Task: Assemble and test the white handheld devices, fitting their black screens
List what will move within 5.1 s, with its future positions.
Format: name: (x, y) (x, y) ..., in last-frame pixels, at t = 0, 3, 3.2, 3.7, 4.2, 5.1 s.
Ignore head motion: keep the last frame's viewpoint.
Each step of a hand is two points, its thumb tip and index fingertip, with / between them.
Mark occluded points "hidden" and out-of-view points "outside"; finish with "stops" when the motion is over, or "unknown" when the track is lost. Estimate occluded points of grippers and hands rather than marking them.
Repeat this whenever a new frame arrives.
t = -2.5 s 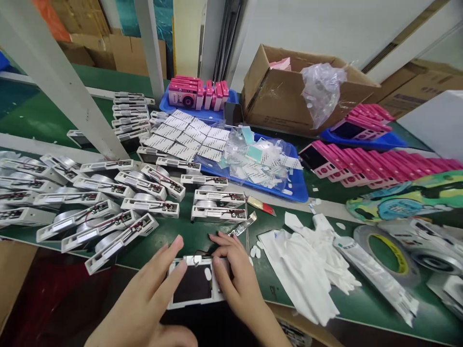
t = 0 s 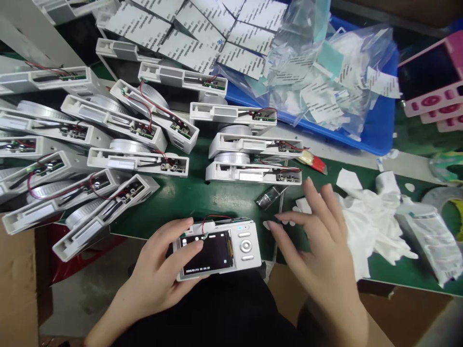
white handheld camera with black flip screen: (218, 249) (268, 345) outside outside outside outside
right hand: (270, 224)/(271, 222) outside/(343, 342) outside/(333, 331) outside/(317, 313) (287, 333)/(288, 314) (301, 302)/(271, 270)

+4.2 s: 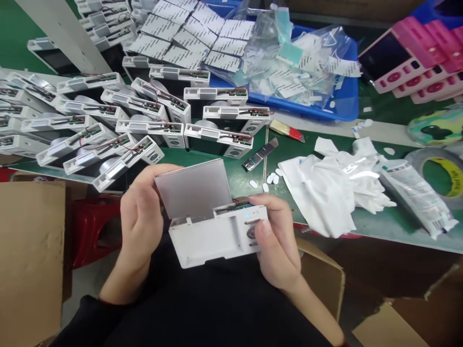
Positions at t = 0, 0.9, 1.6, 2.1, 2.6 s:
white handheld camera with black flip screen: (218, 234) (222, 236) (324, 227) (227, 238) (233, 220)
left hand: (130, 188)/(177, 172) (149, 161)/(179, 143) unknown
right hand: (253, 223)/(248, 200) (262, 200)/(246, 192) (251, 190)/(225, 196) (271, 205)/(252, 194) (271, 204)/(254, 188)

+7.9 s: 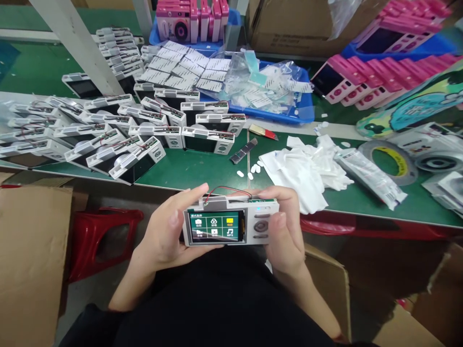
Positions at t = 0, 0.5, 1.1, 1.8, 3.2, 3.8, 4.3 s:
white handheld camera with black flip screen: (231, 222) (228, 212) (227, 212) (228, 215) (221, 198) (222, 202) (223, 201)
left hand: (218, 244)/(188, 210) (218, 236)/(187, 193) (218, 235)/(180, 195) unknown
right hand: (271, 210)/(258, 198) (251, 209)/(250, 190) (243, 213)/(250, 188) (244, 215)/(251, 189) (239, 199)/(234, 169) (243, 192)/(237, 170) (240, 193)/(239, 170)

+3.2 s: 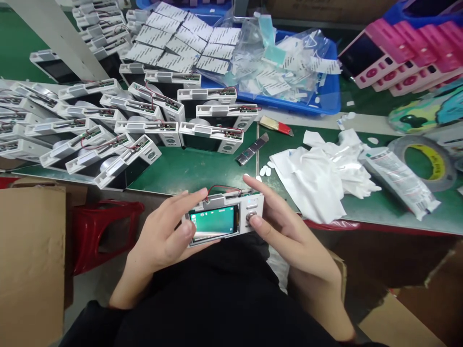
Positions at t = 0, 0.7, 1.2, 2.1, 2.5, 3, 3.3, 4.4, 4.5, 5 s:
white handheld camera with black flip screen: (225, 218) (227, 227) (228, 226) (229, 225) (229, 225) (232, 225) (231, 223) (230, 221) (230, 220) (226, 212)
left hand: (215, 238)/(192, 229) (218, 246)/(216, 216) (207, 248)/(202, 212) (215, 247)/(171, 222) (217, 250)/(197, 206) (220, 251)/(189, 217) (219, 247)/(185, 228) (227, 246)/(188, 221) (227, 244)/(188, 218) (221, 236)/(175, 196)
right hand: (246, 218)/(241, 178) (252, 213)/(246, 183) (250, 214)/(248, 185) (253, 229)/(257, 189) (263, 225)/(259, 190) (252, 223)/(254, 187) (250, 221)/(257, 187) (249, 218)/(248, 184) (251, 216)/(247, 182) (253, 204)/(244, 176)

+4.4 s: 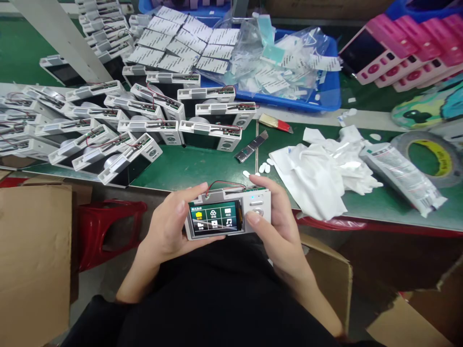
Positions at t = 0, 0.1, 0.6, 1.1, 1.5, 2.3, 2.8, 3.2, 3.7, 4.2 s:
white handheld camera with black flip screen: (227, 213) (227, 213) (222, 205) (210, 182) (215, 185) (217, 185) (214, 180) (213, 174) (206, 169) (203, 166)
left hand: (225, 239)/(183, 207) (225, 238)/(184, 205) (219, 230)/(172, 185) (207, 204)/(164, 160) (211, 212)/(166, 169) (214, 206)/(170, 150) (211, 200)/(180, 147) (213, 199)/(186, 142) (205, 194)/(179, 138) (201, 189)/(182, 140)
right hand: (246, 211)/(245, 179) (247, 209)/(244, 177) (249, 197)/(241, 171) (232, 172)/(224, 158) (237, 178)/(229, 160) (260, 174)/(238, 170) (240, 166)/(225, 171) (239, 166)/(229, 155) (228, 164)/(223, 162) (259, 153)/(243, 147)

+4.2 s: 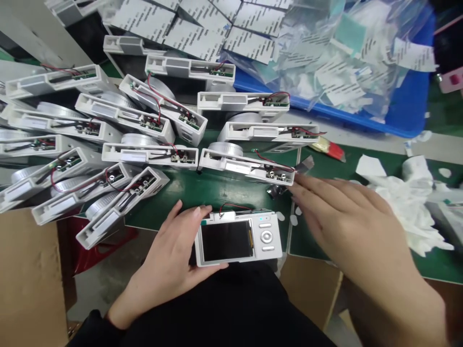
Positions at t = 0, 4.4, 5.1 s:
white handheld camera with black flip screen: (238, 238) (255, 246) (254, 237)
left hand: (226, 258)/(207, 200) (237, 258)/(235, 260) (228, 247)/(234, 259)

